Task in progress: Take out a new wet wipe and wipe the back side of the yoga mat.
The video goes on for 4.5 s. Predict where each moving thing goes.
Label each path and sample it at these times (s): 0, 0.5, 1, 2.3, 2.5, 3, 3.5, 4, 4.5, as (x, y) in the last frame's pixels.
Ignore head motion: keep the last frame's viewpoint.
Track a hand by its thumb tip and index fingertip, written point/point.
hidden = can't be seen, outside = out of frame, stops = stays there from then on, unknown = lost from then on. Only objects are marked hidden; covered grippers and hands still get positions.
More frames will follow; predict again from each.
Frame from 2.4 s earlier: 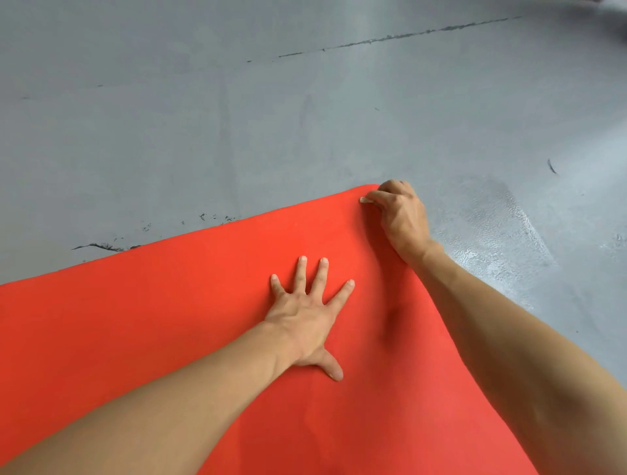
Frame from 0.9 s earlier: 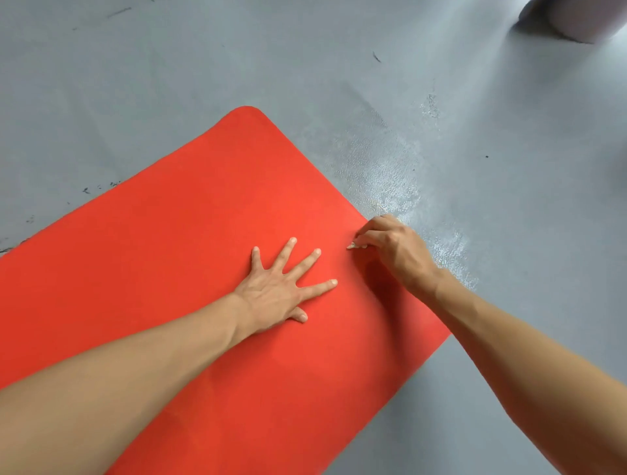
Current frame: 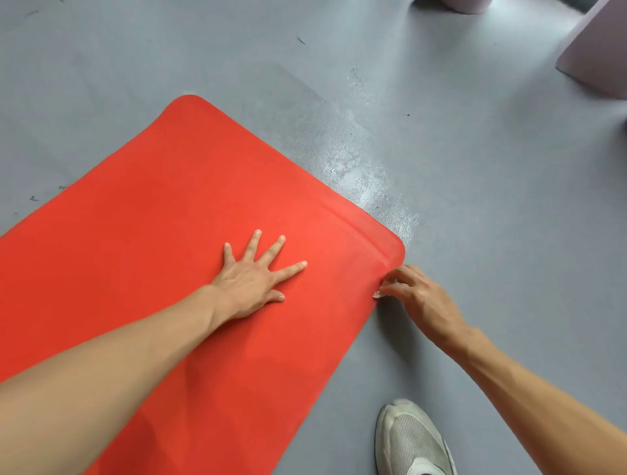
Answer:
small crumpled white wet wipe: (378, 294) (369, 286) (370, 302) (364, 264) (362, 270) (372, 224) (354, 277) (292, 205) (363, 286)
left hand: (287, 295)/(304, 256) (289, 309)/(303, 262) stops
right hand: (399, 295)/(376, 297) (381, 292)/(370, 292) (379, 306)/(370, 306) (379, 271)/(367, 260) (366, 284)/(363, 271) (373, 231)/(378, 234) (372, 277)/(355, 281) (297, 200)/(293, 211) (377, 283)/(362, 287)

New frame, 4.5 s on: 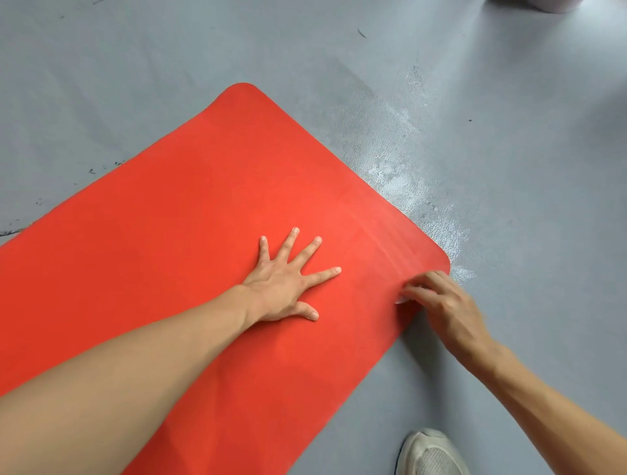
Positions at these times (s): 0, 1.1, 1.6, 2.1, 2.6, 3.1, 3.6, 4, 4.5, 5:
small crumpled white wet wipe: (402, 300) (358, 343) (282, 331) (249, 304) (333, 349) (305, 300) (282, 249) (366, 279) (368, 263) (233, 240)
left hand: (319, 313)/(339, 264) (307, 349)/(303, 280) (275, 365)/(262, 281) (277, 363)/(240, 274) (277, 363)/(238, 275) (302, 334)/(272, 260) (313, 335)/(271, 260) (313, 335)/(271, 262) (314, 334)/(272, 259) (254, 306)/(207, 238)
right hand: (419, 298)/(400, 301) (369, 342)/(359, 341) (288, 324)/(287, 328) (250, 299)/(256, 304) (342, 341)/(335, 347) (316, 287)/(305, 295) (286, 234)/(278, 245) (364, 263)/(358, 277) (376, 247)/(363, 259) (236, 231)/(234, 244)

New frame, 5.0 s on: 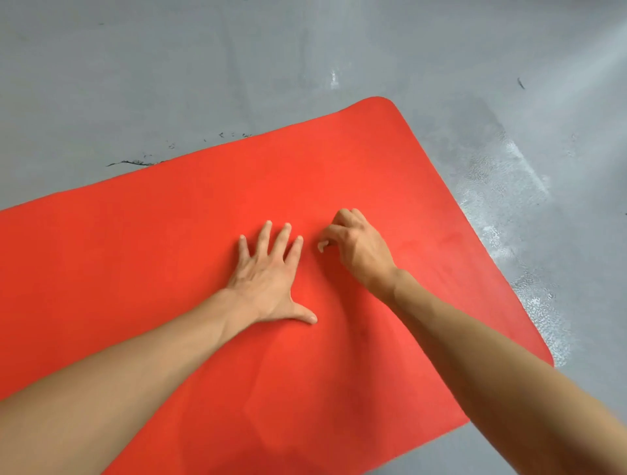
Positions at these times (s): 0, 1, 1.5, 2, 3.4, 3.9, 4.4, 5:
small crumpled white wet wipe: (322, 245) (343, 295) (283, 193) (326, 224) (374, 216) (413, 235) (360, 143) (284, 143)
left hand: (319, 318)/(298, 233) (298, 270)/(275, 193) (297, 273)/(275, 195) (326, 252)/(295, 178) (339, 237)/(331, 187) (340, 236)/(331, 187) (333, 240)/(334, 188) (310, 232)/(279, 169)
right hand: (330, 237)/(321, 248) (364, 288)/(342, 291) (290, 188)/(280, 193) (338, 212)/(322, 223) (389, 208)/(373, 216) (440, 236)/(420, 229) (367, 145)/(356, 150) (290, 139)/(282, 142)

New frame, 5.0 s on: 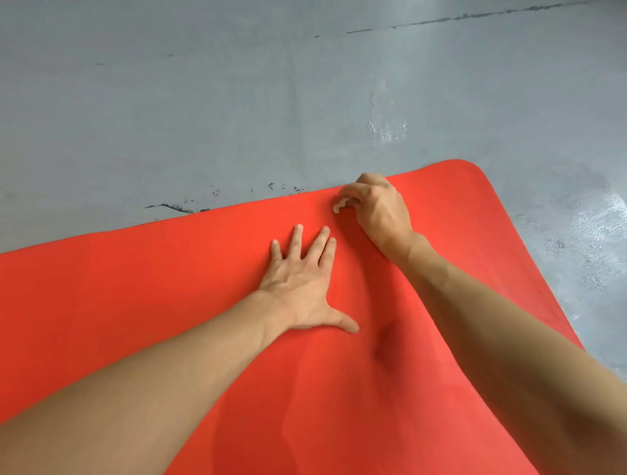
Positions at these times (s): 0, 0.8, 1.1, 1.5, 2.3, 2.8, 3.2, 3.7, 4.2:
small crumpled white wet wipe: (340, 206) (337, 186) (378, 252) (363, 228) (393, 250) (419, 264) (417, 178) (377, 268) (300, 395)
left hand: (360, 327)/(330, 236) (359, 327)/(330, 237) (357, 324)/(330, 236) (357, 326)/(352, 245) (356, 327)/(352, 245) (357, 327)/(353, 245) (357, 327)/(352, 244) (357, 326)/(352, 244) (271, 375)/(256, 297)
right hand: (349, 202)/(338, 204) (346, 183)/(337, 187) (404, 247)/(380, 247) (386, 221)/(367, 223) (415, 238)/(392, 245) (453, 263)/(424, 262) (436, 179)/(421, 181) (400, 274)/(381, 271) (325, 406)/(298, 385)

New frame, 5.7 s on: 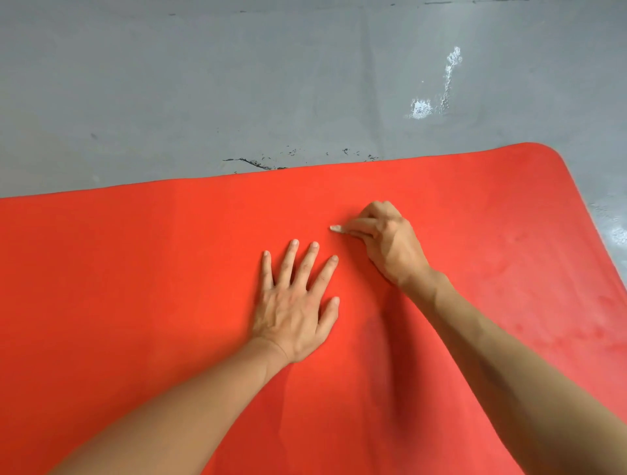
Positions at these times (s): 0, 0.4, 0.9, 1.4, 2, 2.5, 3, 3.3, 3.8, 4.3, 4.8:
small crumpled white wet wipe: (337, 228) (358, 185) (396, 265) (378, 221) (361, 262) (359, 391) outside (371, 366) (383, 445) outside outside
left hand: (334, 299)/(331, 257) (334, 300)/(332, 258) (334, 299)/(330, 257) (336, 297)/(332, 256) (335, 325)/(331, 281) (337, 421)/(341, 365) outside/(340, 412) (334, 474)/(340, 411) outside/(368, 430) outside/(368, 451) outside/(398, 442)
right hand: (355, 226)/(337, 223) (371, 179)/(357, 181) (430, 266)/(407, 261) (387, 221)/(374, 224) (369, 259)/(363, 259) (377, 386)/(355, 387) outside (382, 371)/(369, 364) (399, 442)/(382, 442) outside outside

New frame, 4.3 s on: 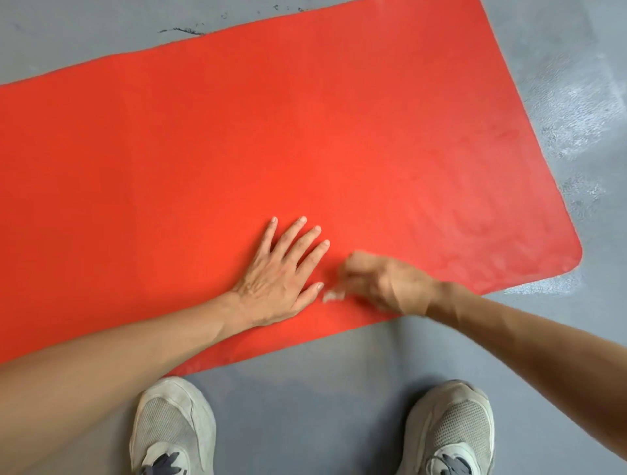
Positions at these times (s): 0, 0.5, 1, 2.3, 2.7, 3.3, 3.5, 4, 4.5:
small crumpled white wet wipe: (333, 296) (356, 305) (373, 282) (288, 328) (286, 198) (259, 155) (232, 297) (198, 239) (193, 201)
left hand: (318, 278)/(320, 237) (337, 265)/(342, 226) (346, 242)/(347, 202) (260, 294)/(242, 238) (255, 283)/(237, 234) (228, 231)/(222, 199) (222, 239)/(215, 206) (181, 283)/(173, 252) (176, 288)/(167, 253)
right hand: (349, 288)/(329, 287) (369, 293)/(352, 295) (394, 276)/(375, 272) (300, 320)/(285, 313) (299, 207)/(288, 195) (269, 159)/(265, 161) (252, 296)/(229, 288) (220, 242)/(199, 234) (213, 211)/(196, 202)

